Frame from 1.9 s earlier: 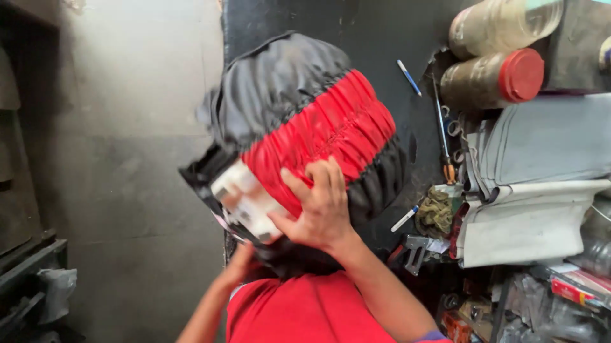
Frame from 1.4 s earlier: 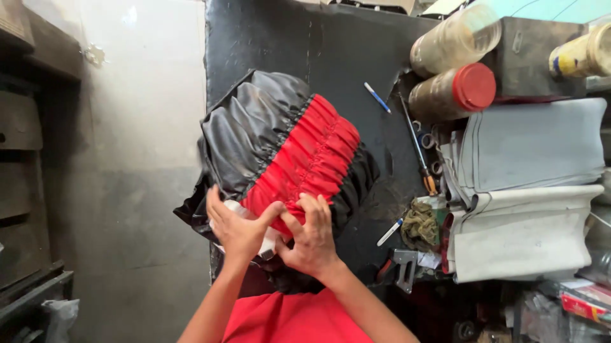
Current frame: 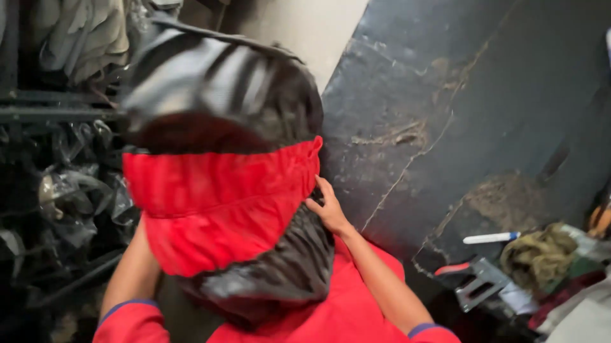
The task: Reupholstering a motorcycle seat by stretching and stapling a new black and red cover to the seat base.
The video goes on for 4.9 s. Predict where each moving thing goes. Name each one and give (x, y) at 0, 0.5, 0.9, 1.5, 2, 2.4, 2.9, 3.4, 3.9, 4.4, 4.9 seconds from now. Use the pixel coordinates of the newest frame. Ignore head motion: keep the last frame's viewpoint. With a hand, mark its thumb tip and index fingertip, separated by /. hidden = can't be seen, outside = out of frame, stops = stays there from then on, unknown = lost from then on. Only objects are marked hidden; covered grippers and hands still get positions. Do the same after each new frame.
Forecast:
black and red pleated seat cover: (227, 191) (217, 181) (249, 176) (409, 197) (452, 216) (467, 197) (475, 183) (471, 180) (477, 178) (457, 167) (465, 156)
large black seat with white base: hidden hidden hidden hidden (358, 186) (369, 182) (369, 170) (368, 171) (369, 170) (350, 144) (349, 155)
small black seat with white base: hidden hidden hidden hidden hidden (515, 230) (594, 233) (588, 234) (593, 234) (541, 213) (545, 200)
left hand: (190, 151)/(200, 138) (187, 133)/(201, 128) (185, 120)/(204, 118) (351, 186)/(340, 178) (386, 163)/(386, 161) (434, 241)/(458, 221) (472, 231)/(476, 205) (476, 235)/(477, 214) (469, 230)/(481, 210) (432, 203)/(442, 194) (442, 193)/(440, 188)
right hand: (312, 197)/(319, 176) (302, 183)/(318, 165) (327, 157)/(327, 155) (502, 245)/(517, 221) (352, 245)/(412, 213) (537, 298)/(600, 287) outside (482, 226)/(488, 219) (477, 227)/(492, 207) (449, 222)/(466, 201) (451, 217)/(472, 197)

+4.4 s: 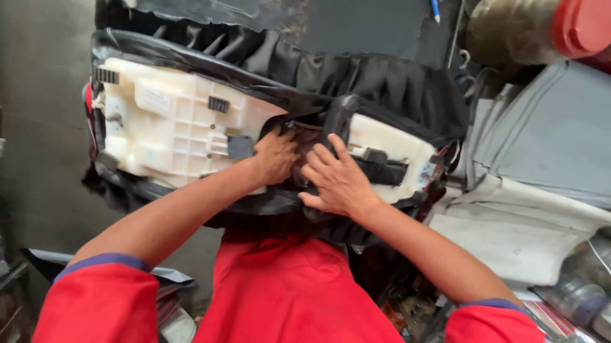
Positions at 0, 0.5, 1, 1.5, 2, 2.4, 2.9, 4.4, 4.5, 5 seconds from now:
black and red pleated seat cover: (305, 129) (312, 113) (314, 117) (281, 76) (254, 102) (249, 88) (252, 81) (241, 89) (229, 91) (228, 80)
large black seat with white base: (172, 124) (178, 138) (183, 133) (168, 81) (109, 85) (99, 76) (93, 75) (90, 67) (81, 57) (57, 44)
small black seat with white base: (382, 162) (385, 148) (392, 135) (334, 141) (325, 153) (327, 132) (324, 145) (321, 153) stops
left hand: (294, 170)/(302, 157) (302, 157)/(301, 151) (299, 154)/(298, 149) (241, 122)/(253, 113) (228, 128)/(231, 126) (234, 129)/(246, 116) (237, 158)/(253, 108) (237, 165)/(266, 115) stops
right hand: (302, 195)/(314, 168) (305, 188)/(323, 160) (310, 169)/(329, 152) (250, 149)/(277, 144) (246, 162)/(260, 157) (240, 129)/(252, 119) (238, 136)/(243, 135) (190, 169)/(184, 149) (177, 163)/(172, 147) (157, 163)/(160, 138)

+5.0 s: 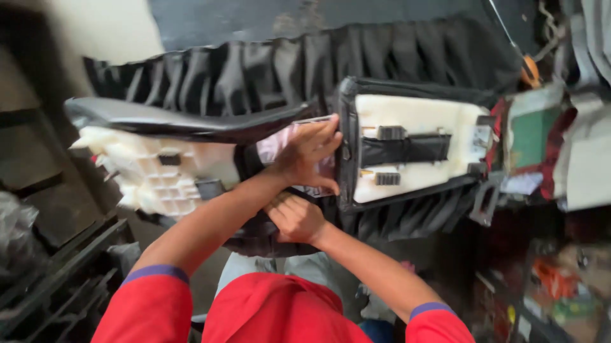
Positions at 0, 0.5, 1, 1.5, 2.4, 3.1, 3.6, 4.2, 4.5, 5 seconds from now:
black and red pleated seat cover: (296, 119) (303, 103) (313, 87) (353, 58) (373, 69) (321, 63) (261, 85) (312, 60) (344, 60) (335, 43)
large black seat with white base: (167, 167) (206, 157) (221, 151) (277, 126) (221, 151) (176, 147) (164, 162) (200, 155) (211, 160) (198, 153)
small black seat with white base: (415, 145) (415, 145) (415, 145) (415, 145) (386, 136) (347, 128) (347, 148) (339, 128) (350, 124) (335, 115)
metal staple gun with red handle: (486, 200) (486, 200) (495, 189) (467, 188) (606, 152) stops
left hand: (335, 187)/(340, 131) (341, 183)/(340, 132) (341, 183)/(339, 132) (344, 182)/(342, 126) (332, 157)/(326, 125) (294, 156)/(302, 128) (289, 158)/(282, 134) (308, 163)/(296, 116) (305, 163)/(283, 110) (292, 155)/(288, 129)
right hand: (274, 221)/(267, 199) (449, 211)/(449, 211) (523, 161)/(534, 155) (479, 201)/(518, 191) (536, 180)/(559, 183) (539, 168)/(520, 163) (546, 111)/(533, 124) (441, 199)/(445, 206) (443, 206)/(439, 190) (417, 203)/(416, 194)

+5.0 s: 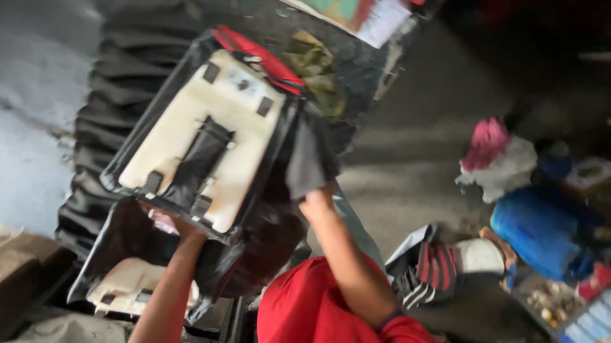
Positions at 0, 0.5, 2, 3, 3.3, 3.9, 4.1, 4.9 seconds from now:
black and red pleated seat cover: (100, 143) (129, 177) (161, 187) (155, 183) (152, 185) (144, 193) (146, 191) (149, 191)
large black seat with white base: (138, 281) (140, 279) (143, 285) (141, 289) (136, 292) (125, 296) stops
small black seat with white base: (205, 148) (257, 125) (204, 148) stops
white and blue utility knife: hidden hidden (252, 231) (240, 210) (245, 205) (238, 205) (244, 198) (244, 195)
left hand: (217, 202)/(197, 188) (226, 201)/(172, 186) (241, 213)/(198, 180) (218, 196)/(183, 176) (213, 197)/(174, 177) (232, 209)/(164, 194) (231, 202)/(167, 190) (237, 213)/(168, 187)
right hand: (307, 158)/(309, 144) (306, 163)/(308, 140) (253, 254)/(247, 243) (243, 212)/(248, 226) (244, 204)/(261, 224) (238, 202)/(247, 219) (241, 195)/(258, 215) (247, 199)/(252, 213)

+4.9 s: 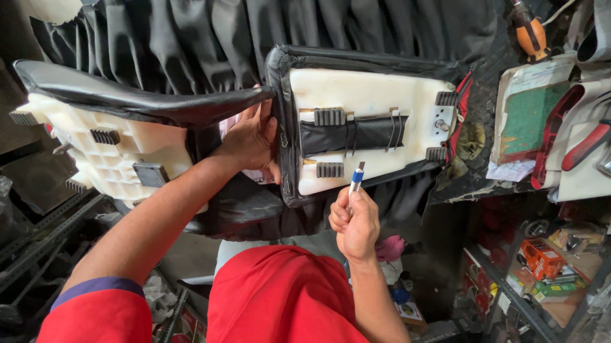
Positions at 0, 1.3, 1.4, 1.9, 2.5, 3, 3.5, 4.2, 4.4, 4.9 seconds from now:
black and red pleated seat cover: (243, 76) (243, 73) (243, 68) (250, 70) (258, 63) (250, 38) (245, 51) (255, 66) (263, 66) (254, 63)
large black seat with white base: (115, 145) (114, 143) (119, 143) (127, 146) (113, 139) (90, 122) (106, 135) (107, 130) (111, 133) (103, 135)
white and blue utility knife: (355, 186) (335, 192) (333, 190) (288, 165) (258, 111) (245, 79) (256, 72) (297, 68) (270, 12) outside
left hand: (281, 169)/(275, 100) (282, 175)/(285, 104) (280, 176)/(272, 104) (287, 167)/(296, 129) (277, 130)/(286, 108) (254, 106)/(255, 73) (267, 122)/(275, 90) (292, 139)/(291, 98) (293, 159)/(296, 102) (288, 165)/(293, 99)
right hand: (357, 193)/(344, 204) (327, 217)/(332, 178) (324, 217)/(331, 178) (275, 177)/(285, 154) (260, 120)/(268, 106) (249, 91)/(262, 83) (251, 86)/(265, 84) (281, 86)/(294, 81) (272, 37)/(282, 26) (264, 5)/(273, 4)

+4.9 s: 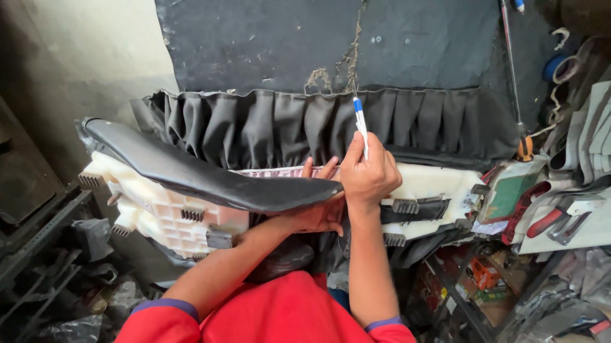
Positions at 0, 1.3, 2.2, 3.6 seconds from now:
black and red pleated seat cover: (320, 148) (329, 176) (297, 192) (334, 277)
large black seat with white base: (181, 205) (107, 93) stops
white and blue utility knife: (361, 122) (393, 132) (399, 141) (527, 258)
left hand: (344, 239)/(354, 186) (359, 126)/(357, 81) (302, 210)/(314, 200) (386, 248)/(378, 211)
right hand: (361, 133)/(368, 133) (389, 138)/(393, 133) (392, 165)/(388, 154) (442, 285)/(457, 271)

